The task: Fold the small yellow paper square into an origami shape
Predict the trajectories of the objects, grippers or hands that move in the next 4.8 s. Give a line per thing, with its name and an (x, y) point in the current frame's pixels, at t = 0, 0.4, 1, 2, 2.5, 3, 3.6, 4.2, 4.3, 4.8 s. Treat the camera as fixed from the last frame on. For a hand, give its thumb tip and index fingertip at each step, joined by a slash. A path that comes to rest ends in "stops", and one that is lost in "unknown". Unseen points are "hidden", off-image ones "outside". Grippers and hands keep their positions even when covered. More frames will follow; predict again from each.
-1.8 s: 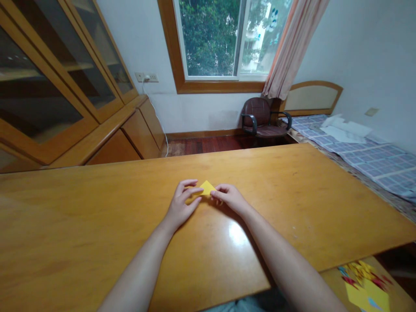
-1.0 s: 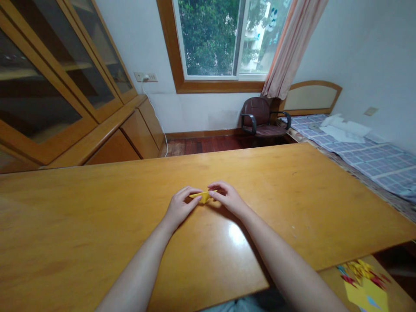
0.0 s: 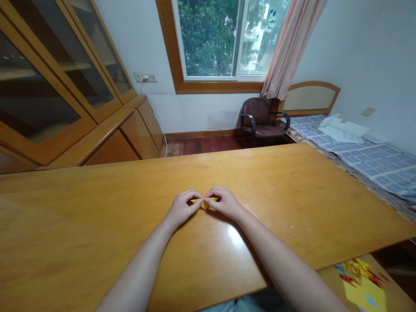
small yellow origami paper: (204, 204) (203, 201) (202, 197) (206, 193) (205, 194) (205, 202) (206, 205) (202, 193) (203, 195) (203, 199)
left hand: (202, 200)/(202, 203) (200, 198)/(199, 201) (197, 194)/(196, 197) (191, 190)/(191, 194) (196, 192)/(197, 192) (202, 198)/(201, 202) (202, 200)/(202, 204) (195, 192)/(194, 195) (196, 193)/(195, 196) (199, 195)/(199, 199)
right hand: (206, 201)/(206, 202) (211, 196)/(210, 199) (211, 191)/(211, 191) (216, 189)/(217, 192) (213, 190)/(214, 193) (209, 197)/(208, 198) (209, 200)/(208, 202) (216, 185)/(216, 188) (214, 188)/(214, 188) (210, 195)/(211, 197)

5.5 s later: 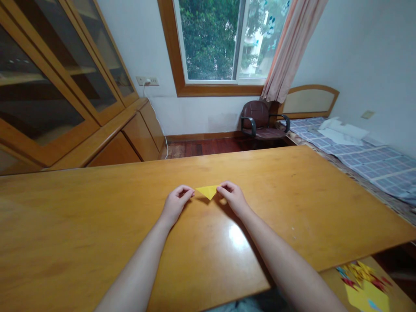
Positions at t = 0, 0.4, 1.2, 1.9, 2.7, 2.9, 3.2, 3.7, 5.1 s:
small yellow origami paper: (209, 192) (207, 193) (207, 204) (207, 196) (208, 194) (207, 193) (207, 192) stops
left hand: (193, 191)/(192, 194) (194, 190)/(194, 189) (203, 200)/(204, 204) (198, 195)/(197, 199) (196, 193)/(196, 197) (195, 192)/(194, 196) (194, 191)/(193, 195) (196, 192)/(196, 192) (200, 195)/(199, 196)
right hand: (218, 188)/(219, 191) (216, 189)/(217, 192) (209, 201)/(207, 203) (219, 189)/(219, 192) (216, 189)/(216, 192) (217, 188)/(217, 192) (218, 188)/(218, 191) (216, 189)/(216, 192) (212, 194)/(214, 188)

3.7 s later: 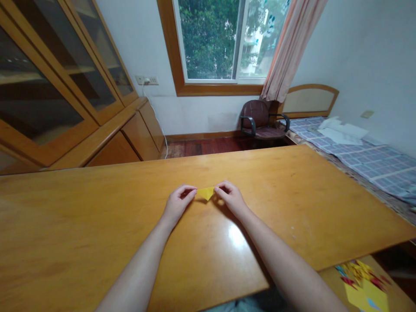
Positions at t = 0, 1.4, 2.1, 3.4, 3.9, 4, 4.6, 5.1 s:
left hand: (196, 192)/(196, 192) (199, 195)/(199, 196) (200, 195)/(202, 192) (199, 196)/(198, 190) (201, 196)/(200, 192) stops
right hand: (216, 188)/(215, 192) (212, 194)/(214, 188) (211, 196)/(207, 194) (212, 195)/(210, 188) (209, 198)/(206, 192) (208, 198)/(207, 192) (208, 198)/(207, 195) (211, 196)/(210, 187)

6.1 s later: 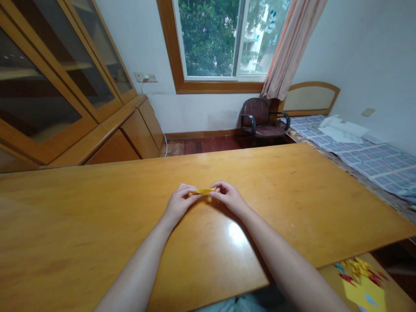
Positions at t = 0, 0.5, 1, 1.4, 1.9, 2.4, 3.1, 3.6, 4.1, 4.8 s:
right hand: (210, 195)/(211, 189) (210, 197)/(208, 194) (210, 198)/(207, 196) (210, 195)/(208, 195) (210, 195)/(208, 194) (212, 193)/(212, 198) (211, 194)/(213, 183) (211, 193)/(212, 184) stops

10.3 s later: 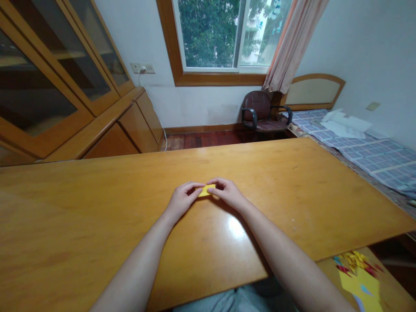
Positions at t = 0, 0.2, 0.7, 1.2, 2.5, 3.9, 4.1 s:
left hand: (202, 190)/(204, 188) (201, 189)/(204, 188) (202, 190)/(205, 188) (202, 190)/(205, 188) (203, 193)/(201, 180) (203, 192)/(205, 185) (203, 193)/(205, 185)

